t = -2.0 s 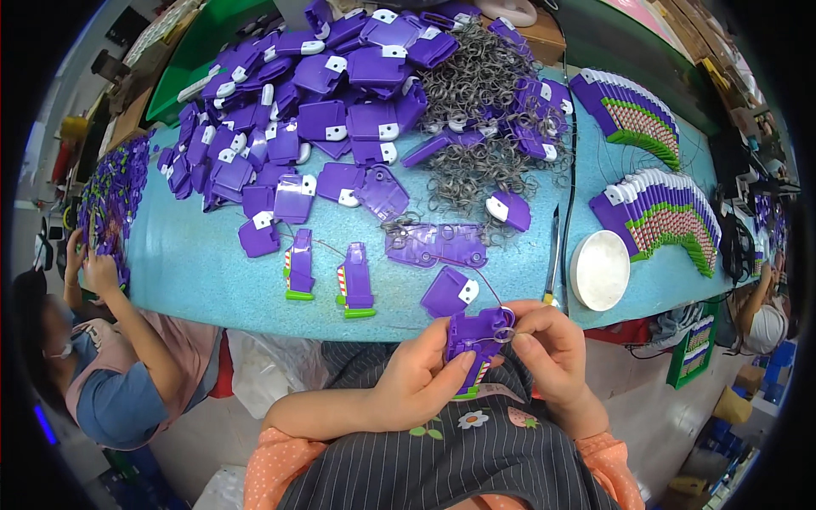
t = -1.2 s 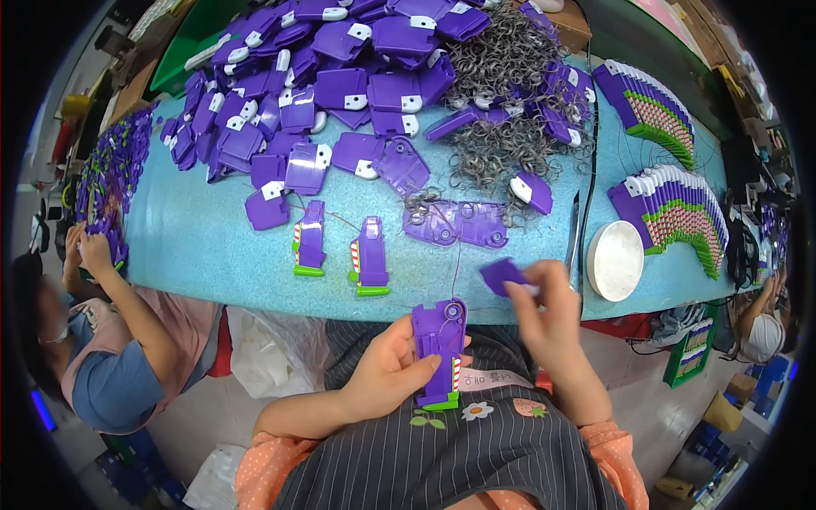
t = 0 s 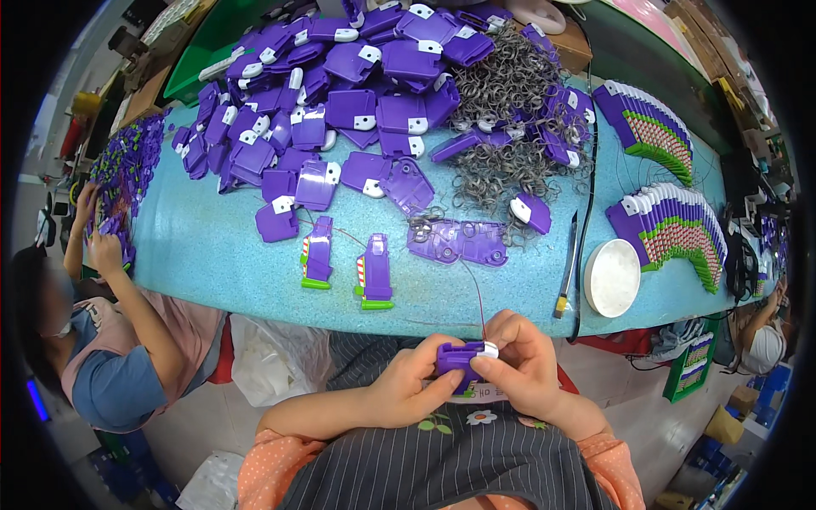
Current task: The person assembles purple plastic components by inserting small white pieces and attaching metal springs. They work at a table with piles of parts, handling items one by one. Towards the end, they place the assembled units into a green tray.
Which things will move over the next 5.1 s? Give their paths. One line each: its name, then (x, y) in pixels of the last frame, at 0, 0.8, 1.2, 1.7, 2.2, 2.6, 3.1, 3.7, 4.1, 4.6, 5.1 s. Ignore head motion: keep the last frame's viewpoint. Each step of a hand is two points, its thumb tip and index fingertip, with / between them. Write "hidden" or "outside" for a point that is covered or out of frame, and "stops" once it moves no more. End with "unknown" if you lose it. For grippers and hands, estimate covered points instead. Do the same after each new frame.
purple toy wing assembly with green tip: (463, 366) (452, 328) (565, 232) (620, 111) (607, 116) stops
purple cover with white corner: (467, 354) (439, 317) (564, 224) (615, 103) (603, 104) stops
purple cover with white corner: (366, 173) (366, 173) (366, 173) (340, 171) (470, 321) (481, 303) (487, 292) stops
purple casing base plate: hidden hidden hidden (346, 168) (466, 320) (376, 286) (343, 288) (440, 337) (428, 312) (448, 337) (422, 313)
purple striped wing with green tip and wire: (375, 273) (375, 273) (375, 273) (375, 273) (375, 273) (375, 273) (397, 301) (424, 377) (430, 354) (434, 348) (426, 350)
left hand: (460, 376)/(465, 353) (451, 336)/(453, 317) (409, 281)/(405, 228) (334, 192)/(337, 160) (442, 345)/(448, 287) (361, 296)/(361, 270) (337, 293)/(351, 272) (435, 349)/(443, 325) (425, 330)/(442, 300) (444, 355)/(452, 326) (425, 333)/(429, 301)
right hand: (478, 362)/(491, 353) (477, 357)/(480, 351) (571, 256)/(580, 236) (627, 113)/(647, 103) (462, 348)/(480, 282) (480, 333)/(505, 269) (428, 342)/(421, 310) (487, 248)/(470, 229) (470, 319)/(472, 301) (465, 319)/(467, 310) (444, 334)/(439, 299)

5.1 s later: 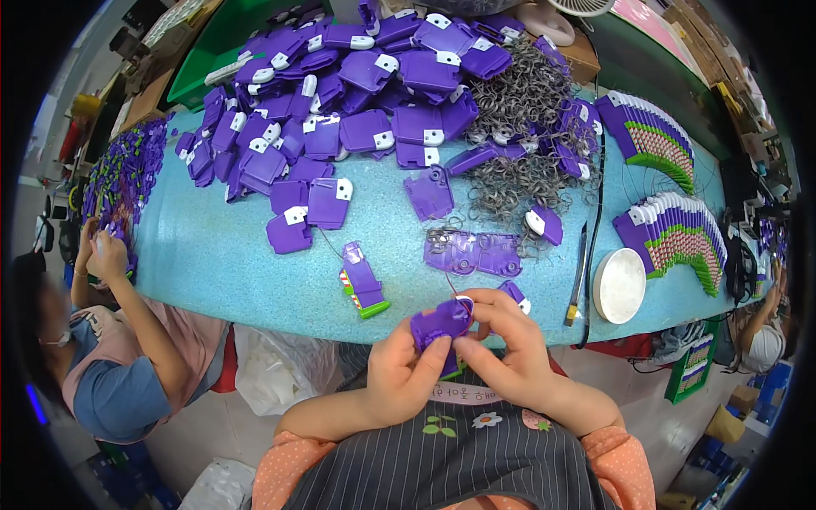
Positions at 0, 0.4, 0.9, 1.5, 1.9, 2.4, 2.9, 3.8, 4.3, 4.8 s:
purple cover with white corner: (513, 297) (513, 297) (513, 297) (513, 297) (513, 297) (513, 297) (508, 311) (492, 356) (491, 369) (450, 323)
purple casing base plate: (441, 324) (446, 322) (433, 326) (478, 339) (494, 338) (508, 363) (460, 345) (484, 361) (483, 375) (445, 330)
purple striped wing with green tip and wire: (449, 361) (464, 367) (449, 364) (483, 384) (491, 378) (497, 386) (460, 394) (477, 398) (480, 393) (487, 350)
metal torsion spring: hidden hidden hidden (631, 304) (514, 342) (530, 359) (472, 332) hidden hidden hidden
left hand: (444, 344)/(447, 312) (452, 347)/(458, 313) (435, 346)/(446, 314) (476, 364)/(487, 330) (487, 361)/(504, 327) (491, 385)/(509, 356) (460, 371)/(469, 333) (488, 377)/(491, 347) (475, 387)/(480, 362) (456, 338)/(459, 318)
right hand: (463, 345)/(458, 311) (462, 337)/(461, 319) (510, 261)/(519, 260) (637, 319)/(639, 319) (531, 344)/(526, 342) (544, 354)/(555, 348) (504, 320)/(527, 302) (502, 354)/(509, 319) (500, 376)/(509, 365) (494, 377)/(498, 356)

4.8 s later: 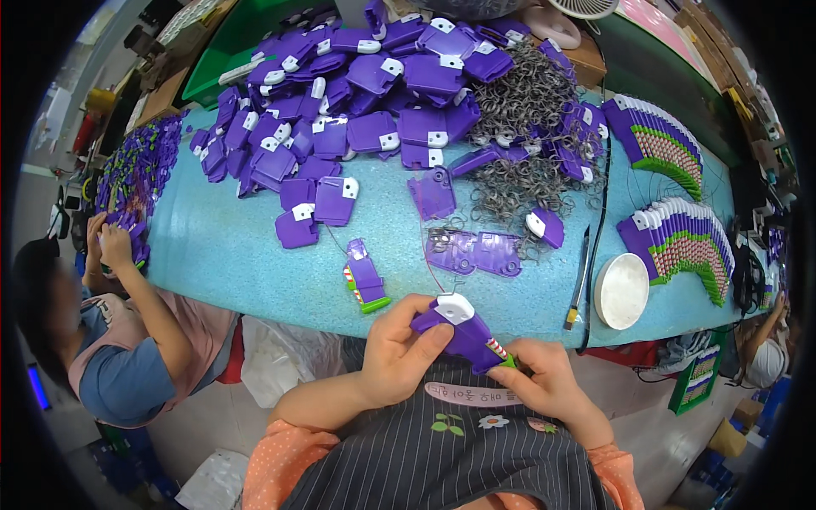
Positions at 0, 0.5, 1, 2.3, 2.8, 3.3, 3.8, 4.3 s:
purple cover with white corner: (447, 321) (462, 339) (653, 123) (611, 116) stops
purple casing base plate: (442, 328) (458, 347) hidden hidden hidden hidden hidden hidden
purple striped wing with green tip and wire: (483, 349) (481, 353) (655, 158) (625, 146) stops
purple cover with white corner: (297, 227) (297, 227) (296, 228) (495, 334) (476, 332) (522, 301) stops
purple casing base plate: hidden hidden hidden (485, 339) (471, 332) (288, 284) (398, 286) (480, 349)
purple striped wing with green tip and wire: (365, 277) (365, 277) (365, 277) (365, 277) (365, 277) (365, 277) (425, 335) (455, 392)
left hand: (452, 335)/(456, 317) (461, 347)/(461, 333) (290, 255)/(282, 213) (463, 342)/(475, 313) (456, 357)/(476, 326) (288, 293)/(299, 269) (386, 295)/(409, 276) (475, 359)/(491, 343)
right hand: (490, 377)/(495, 357) (477, 365)/(480, 351) (660, 139)/(664, 129) (475, 369)/(507, 297) (472, 360)/(488, 302) (396, 334)/(380, 273) (456, 365)/(440, 350) (500, 275)/(490, 251)

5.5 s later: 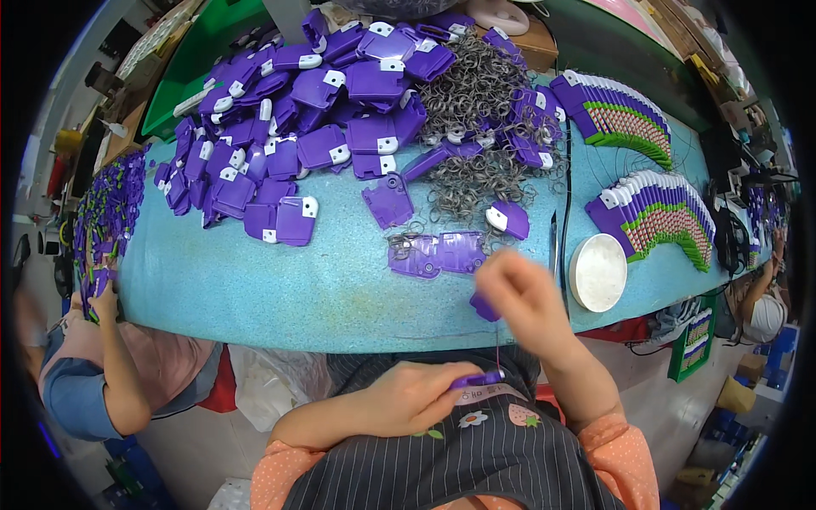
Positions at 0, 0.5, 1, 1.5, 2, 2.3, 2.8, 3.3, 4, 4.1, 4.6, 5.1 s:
purple casing base plate: (477, 380) (444, 339) (373, 331) (366, 276) (410, 258) (466, 266) (454, 251) (366, 150) (487, 291) (497, 311) (503, 348) (461, 351)
purple striped wing with green tip and wire: (456, 385) (430, 356) (408, 367) (398, 326) (440, 317) (479, 329) (444, 317) (385, 214) (482, 348) (492, 363) (488, 384) (460, 393)
metal torsion spring: hidden hidden hidden hidden (542, 253) (516, 280) (486, 285) (606, 281) (596, 310) (563, 322) (525, 346) (479, 339)
left hand: (462, 394)/(481, 370) (438, 353)/(438, 326) (380, 347)/(384, 314) (367, 288)/(374, 259) (417, 275)/(425, 244) (467, 284)/(480, 258) (453, 266)/(465, 248) (365, 154)/(381, 144) (479, 313)/(495, 278) (490, 340)/(507, 302) (486, 370)/(509, 341) (462, 380)/(480, 348)
right hand: (480, 284)/(483, 278) (459, 338)/(450, 315) (445, 300)/(435, 280) (443, 218)/(442, 213) (558, 244)/(561, 245) (532, 282)/(531, 285) (507, 313)/(509, 301) (621, 286)/(626, 287) (608, 310)/(604, 310) (578, 317)/(573, 317) (541, 341)/(546, 331) (513, 327)/(527, 303)

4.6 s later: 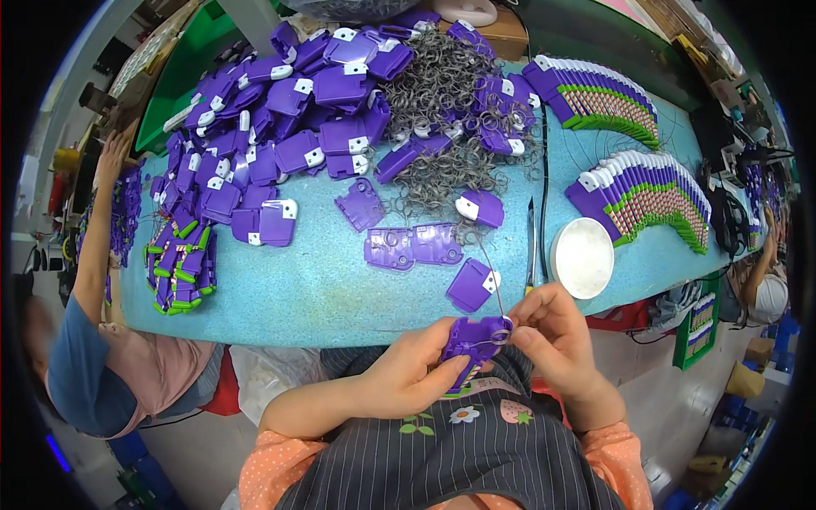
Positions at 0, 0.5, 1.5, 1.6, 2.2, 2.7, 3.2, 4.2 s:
purple cover with white corner: (473, 284) (473, 284) (452, 343) (452, 341) (455, 351) (418, 307) (430, 323) (420, 312)
purple casing base plate: (478, 338) (435, 342) (443, 350) (443, 348) (449, 359) (412, 314) (425, 330) (416, 319)
purple striped wing with green tip and wire: (463, 375) (436, 386) (438, 392) (439, 389) (451, 375) (454, 330) (453, 347) (457, 334)
metal torsion spring: (500, 335) (453, 330) hidden hidden hidden hidden hidden hidden
left hand: (462, 361)/(486, 331) (436, 371)/(456, 338) (446, 369)/(455, 338) (447, 365)/(455, 337) (445, 375)/(452, 343) (413, 318)/(418, 298) (428, 332)/(432, 313) (416, 318)/(417, 297)
right hand: (516, 330)/(522, 319) (490, 317)/(504, 292) (459, 344)/(456, 311) (459, 343)/(458, 307) (462, 365)/(474, 346) (462, 355)/(466, 341) (454, 353)/(453, 345) (463, 341)/(463, 334)

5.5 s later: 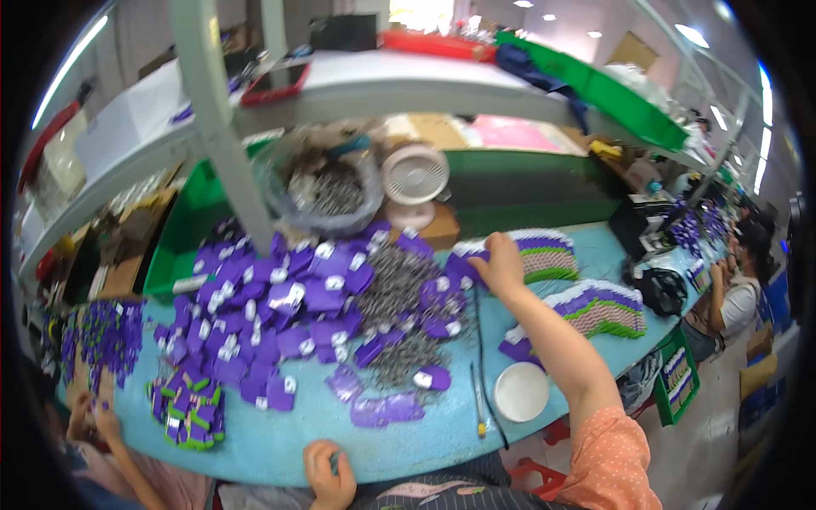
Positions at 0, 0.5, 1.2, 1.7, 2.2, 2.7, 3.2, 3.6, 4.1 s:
green plastic tray: (593, 89) (607, 91) (632, 96) (712, 268) hidden outside (621, 497) (611, 484) (602, 485)
left hand: (339, 455)/(336, 450) (337, 450)/(336, 446) (338, 448)/(334, 443) (314, 438)/(308, 427) (373, 475)/(380, 468) (513, 479)/(515, 471) (574, 453)/(553, 452) (534, 461)/(536, 460) (532, 466)/(535, 462)
right hand: (474, 257)/(489, 244) (672, 104)/(643, 113) (642, 150)/(637, 146) (715, 433)/(715, 422) unknown

